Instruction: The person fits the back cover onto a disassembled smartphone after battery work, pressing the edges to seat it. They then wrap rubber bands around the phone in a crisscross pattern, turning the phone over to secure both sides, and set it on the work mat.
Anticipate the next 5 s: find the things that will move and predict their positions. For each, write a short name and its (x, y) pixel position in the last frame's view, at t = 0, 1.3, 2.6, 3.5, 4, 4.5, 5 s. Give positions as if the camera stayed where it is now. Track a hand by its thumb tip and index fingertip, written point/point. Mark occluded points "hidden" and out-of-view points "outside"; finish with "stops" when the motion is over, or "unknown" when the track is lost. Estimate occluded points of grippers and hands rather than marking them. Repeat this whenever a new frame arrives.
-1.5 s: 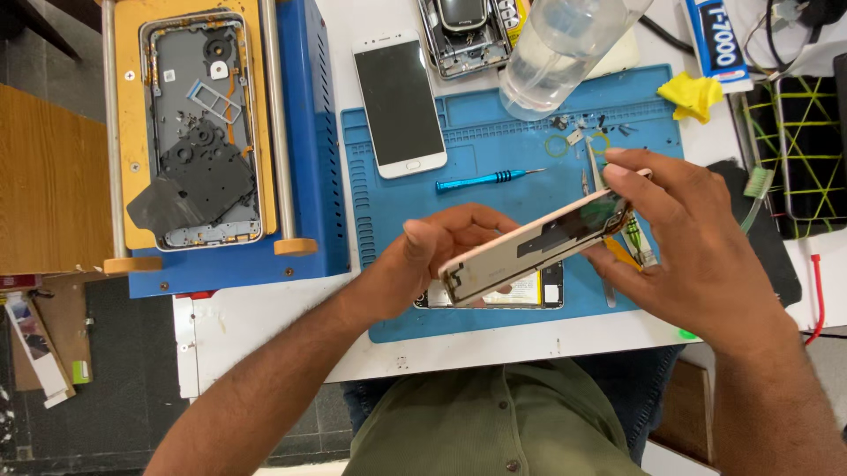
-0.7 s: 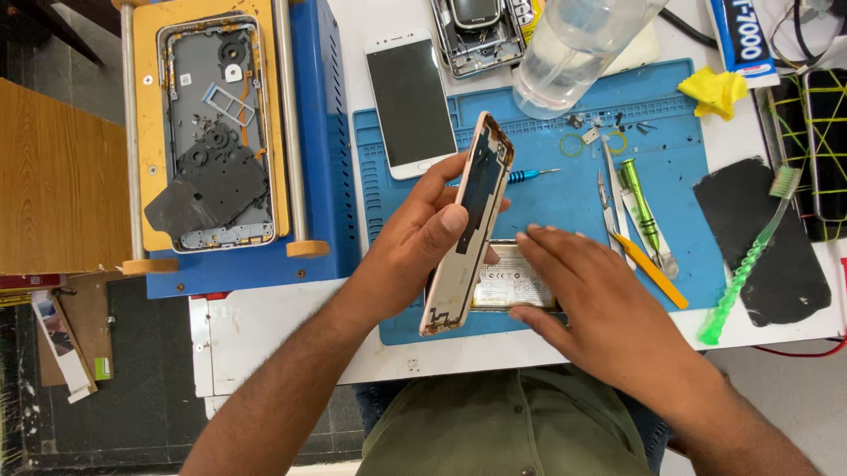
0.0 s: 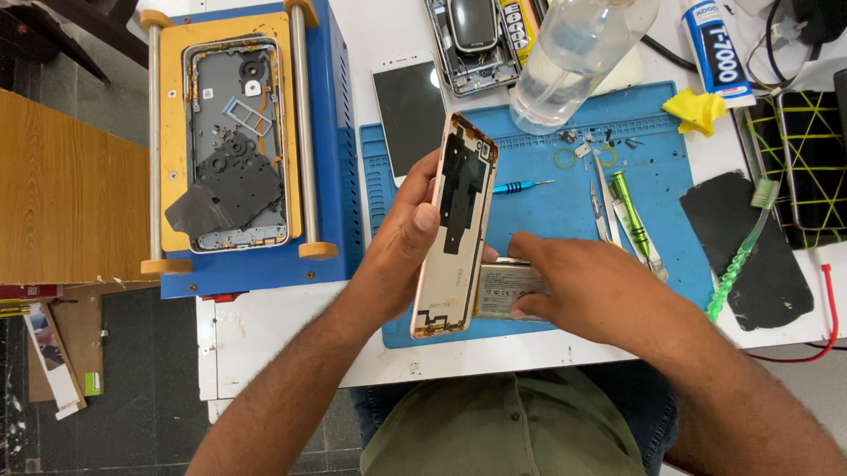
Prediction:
rose-gold phone back cover: (455, 227) (511, 280) (482, 249) (513, 253) (507, 260) (513, 260) (520, 259)
smartphone body with screen and battery: (503, 291) (545, 270) (492, 257) (523, 259) (512, 270) (511, 260) (519, 258)
left hand: (420, 215)/(455, 156) (513, 288)/(494, 199) (489, 260)/(473, 174) (445, 195)/(479, 184) (470, 245)/(468, 226) (487, 260)/(463, 240) (495, 265)/(494, 243)
right hand: (516, 317)/(519, 267) (573, 293)/(573, 249) (470, 331)/(499, 237) (535, 293)/(526, 244) (529, 294)/(510, 243) (527, 272)/(537, 251) (536, 270)/(548, 255)

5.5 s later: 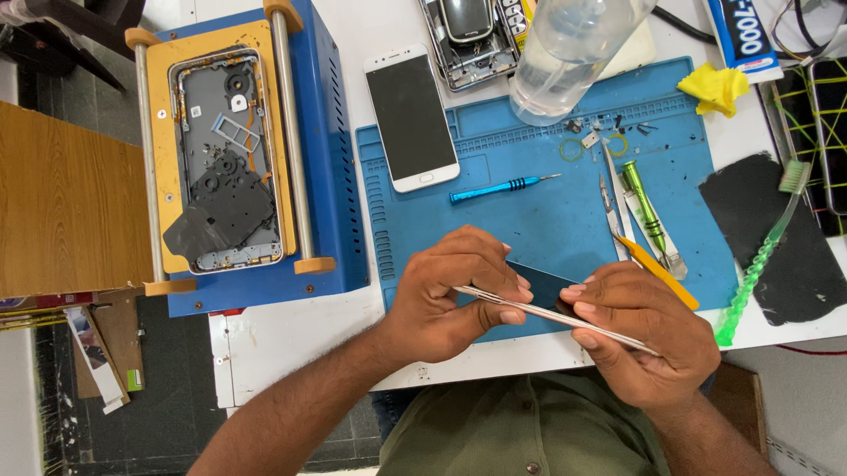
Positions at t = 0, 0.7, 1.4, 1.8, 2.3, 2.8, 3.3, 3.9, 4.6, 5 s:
rose-gold phone back cover: (556, 319) (554, 312) (574, 295) (541, 261) (578, 211) (557, 262) (537, 273) (534, 246) (529, 341) (550, 351)
smartphone body with screen and battery: (548, 294) (556, 288) (567, 272) (541, 257) (547, 265) (553, 273) (537, 271) (533, 262) (530, 290) (533, 304)
left hand: (522, 322)/(517, 302) (506, 313)/(502, 293) (500, 305)/(505, 276) (471, 241)/(478, 236) (492, 242)/(487, 154) (499, 279)/(513, 262) (492, 276)/(505, 258) (464, 245)/(478, 231) (449, 287)/(477, 261) (467, 339)/(473, 322)
right hand: (569, 325)/(581, 308) (635, 354)/(639, 323) (631, 297)/(627, 277) (595, 295)/(592, 261) (651, 245)/(648, 206) (605, 274)/(591, 248) (579, 283)/(565, 256) (625, 273)/(629, 242) (594, 262)/(571, 253) (581, 261)/(551, 242)

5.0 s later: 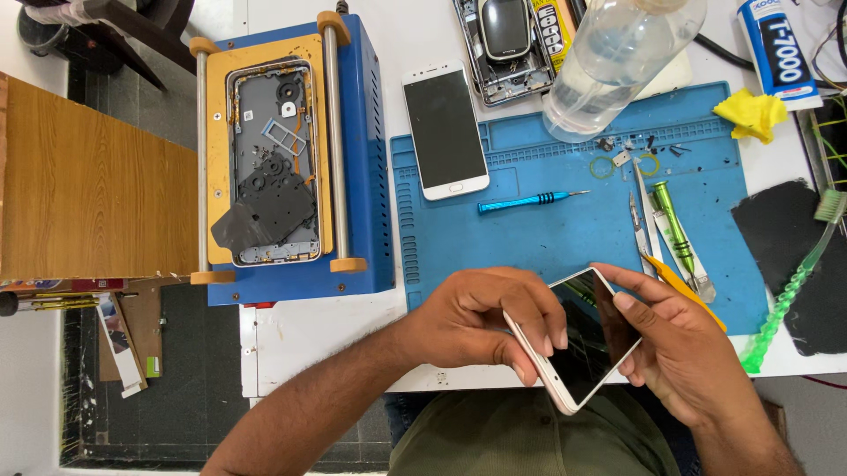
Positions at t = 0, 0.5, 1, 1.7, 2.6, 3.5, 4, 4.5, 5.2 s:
rose-gold phone back cover: (596, 385) (597, 374) (608, 328) (550, 323) (560, 344) (556, 352) (582, 337) (671, 307) (654, 308)
smartphone body with screen and battery: (580, 337) (584, 328) (607, 296) (550, 297) (568, 339) (561, 348) (587, 330) hidden hidden
left hand: (524, 370)/(529, 354) (510, 339)/(511, 335) (481, 273)/(515, 280) (475, 249)/(496, 263) (533, 327)/(546, 295) (530, 328)/(533, 320) (525, 291)/(529, 283) (536, 286)/(563, 263) (540, 290)/(548, 271)
right hand: (625, 297)/(594, 275) (643, 298)/(608, 267) (711, 313)/(658, 263) (617, 346)/(581, 299) (587, 407)/(576, 316) (579, 413)/(566, 323) (612, 394)/(585, 323) (778, 316)/(684, 284) (751, 317)/(670, 284)

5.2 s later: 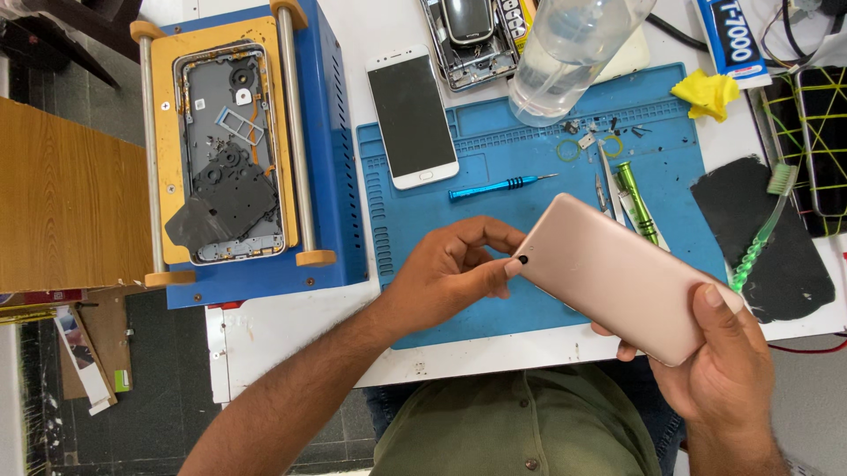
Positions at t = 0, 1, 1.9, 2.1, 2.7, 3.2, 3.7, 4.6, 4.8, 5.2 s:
rose-gold phone back cover: (625, 279) (609, 290) (604, 319) (563, 271) (485, 176) (489, 180) (486, 184) (533, 201) (594, 279) (592, 304)
smartphone body with screen and battery: hidden hidden (605, 308) hidden hidden hidden hidden hidden (595, 264) (589, 280)
left hand: (517, 267)/(524, 249) (508, 261)/(515, 254) (537, 327)/(554, 287) (530, 311)/(536, 288) (479, 220)/(494, 202) (478, 227)/(493, 212) (445, 223)/(480, 175) (506, 288)/(490, 189) (511, 291)/(527, 264) (509, 294)/(540, 284)
right hand: (712, 283)/(638, 257) (640, 323)/(626, 291) (623, 337)/(625, 309) (586, 253)/(597, 232) (598, 143)/(587, 140) (625, 175)/(631, 166) (620, 225)/(603, 209) (646, 255)/(639, 243) (683, 250)/(684, 234) (675, 259)/(679, 238)

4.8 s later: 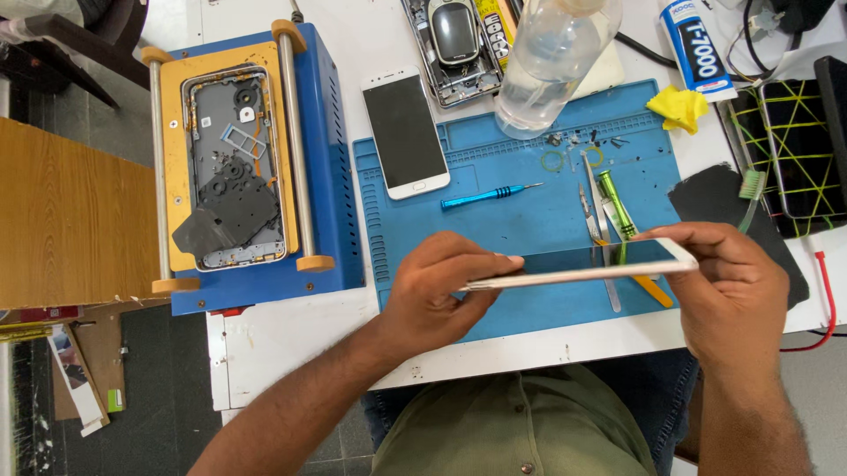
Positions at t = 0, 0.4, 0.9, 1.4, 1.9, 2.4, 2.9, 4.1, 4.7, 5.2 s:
rose-gold phone back cover: (580, 275) (576, 298) (521, 311) (530, 319) (511, 280) (497, 273) (519, 280) stops
smartphone body with screen and battery: (580, 260) (575, 276) (518, 308) (520, 312) hidden hidden hidden hidden hidden hidden
lavender phone wrapped in rubber bands: (798, 151) (798, 151) (798, 151) (798, 151) (798, 151) (798, 151) (798, 151) outside (509, 257) (491, 264)
left hand: (502, 287)/(516, 260) (501, 290)/(528, 278) (487, 310)/(495, 292) (485, 305)/(497, 295) (478, 239)/(486, 212) (475, 252)/(462, 223) (475, 258)/(463, 231) (495, 261)/(488, 242) (527, 298)/(497, 176) (508, 289)/(516, 197)
right hand: (661, 247)/(661, 232) (655, 255)/(657, 236) (574, 325)/(564, 303) (594, 345)/(583, 318) (544, 340)/(555, 282) (518, 326)/(521, 265) (631, 279)/(645, 228) outside (531, 284)/(529, 258) (547, 212)/(545, 188)

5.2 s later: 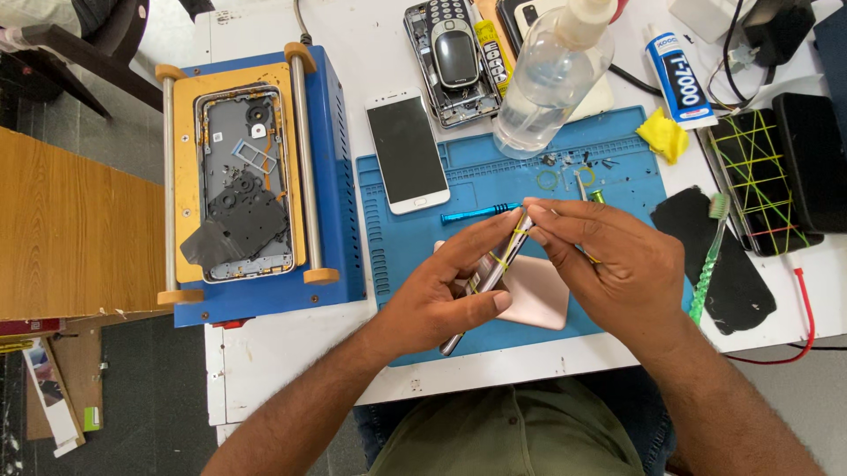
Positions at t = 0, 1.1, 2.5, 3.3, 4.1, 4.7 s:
lavender phone wrapped in rubber bands: (487, 278) (489, 297) (482, 250) (479, 244) (493, 250) (500, 270)
left hand: (502, 301)/(510, 216) (509, 312)/(530, 245) (507, 291)/(508, 214) (499, 282)/(513, 217) (507, 295)/(527, 229) (508, 318)/(519, 234)
right hand: (538, 231)/(537, 209) (550, 262)/(545, 256) (551, 253)/(554, 235) (532, 246)/(540, 233) (547, 247)/(553, 225) (543, 258)/(556, 239)

